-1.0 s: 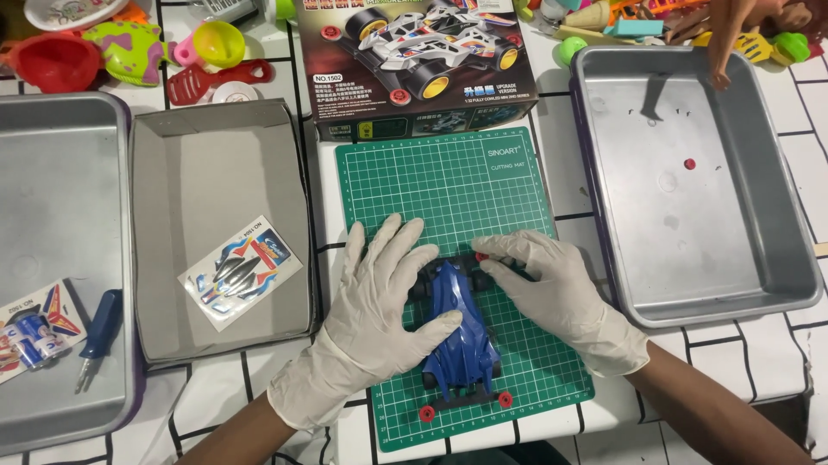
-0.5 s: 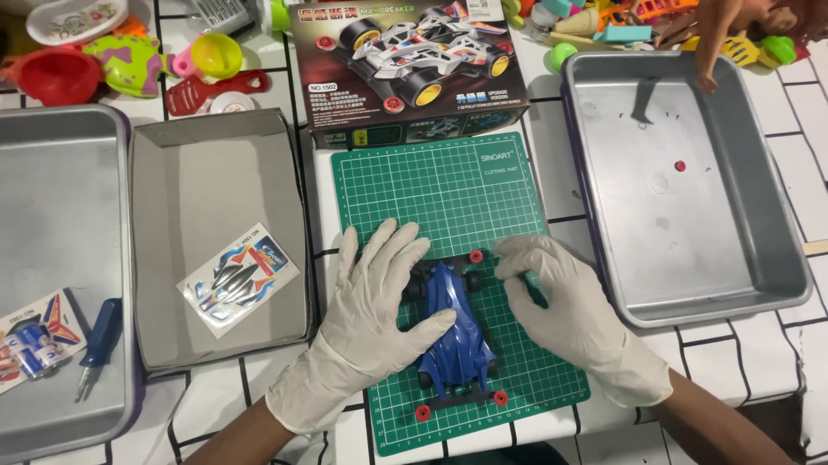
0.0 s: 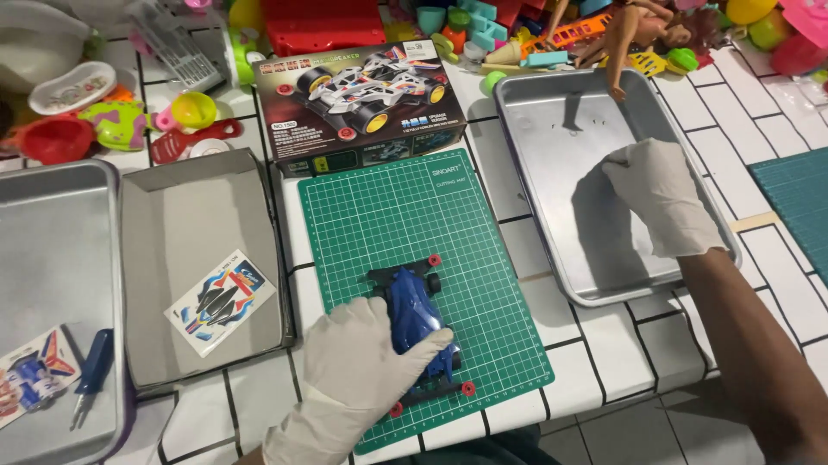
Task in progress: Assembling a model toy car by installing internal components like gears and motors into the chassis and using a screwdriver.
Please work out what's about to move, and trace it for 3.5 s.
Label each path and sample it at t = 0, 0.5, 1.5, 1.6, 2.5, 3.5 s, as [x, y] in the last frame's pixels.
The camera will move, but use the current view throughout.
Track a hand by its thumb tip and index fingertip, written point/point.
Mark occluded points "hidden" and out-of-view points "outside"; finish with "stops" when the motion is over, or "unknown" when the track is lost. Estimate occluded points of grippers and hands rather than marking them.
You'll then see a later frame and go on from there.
blue toy car: [415, 329] [419, 314] [401, 327] [402, 328] [403, 326] [409, 349]
small red roller: [433, 260] [472, 280] [463, 338] [464, 339] [471, 340] [484, 356]
small red roller: hidden hidden [439, 272] [438, 273] [447, 274] [461, 292]
left hand: [451, 337]/[377, 332] [440, 336]/[398, 305] [393, 361]/[404, 306] [393, 361]/[404, 306] [409, 360]/[411, 307] [614, 347]/[613, 347]
right hand: [618, 171]/[625, 189] [574, 170]/[563, 157] [443, 282]/[433, 266] [445, 286]/[434, 261] [705, 128]/[644, 127] outside

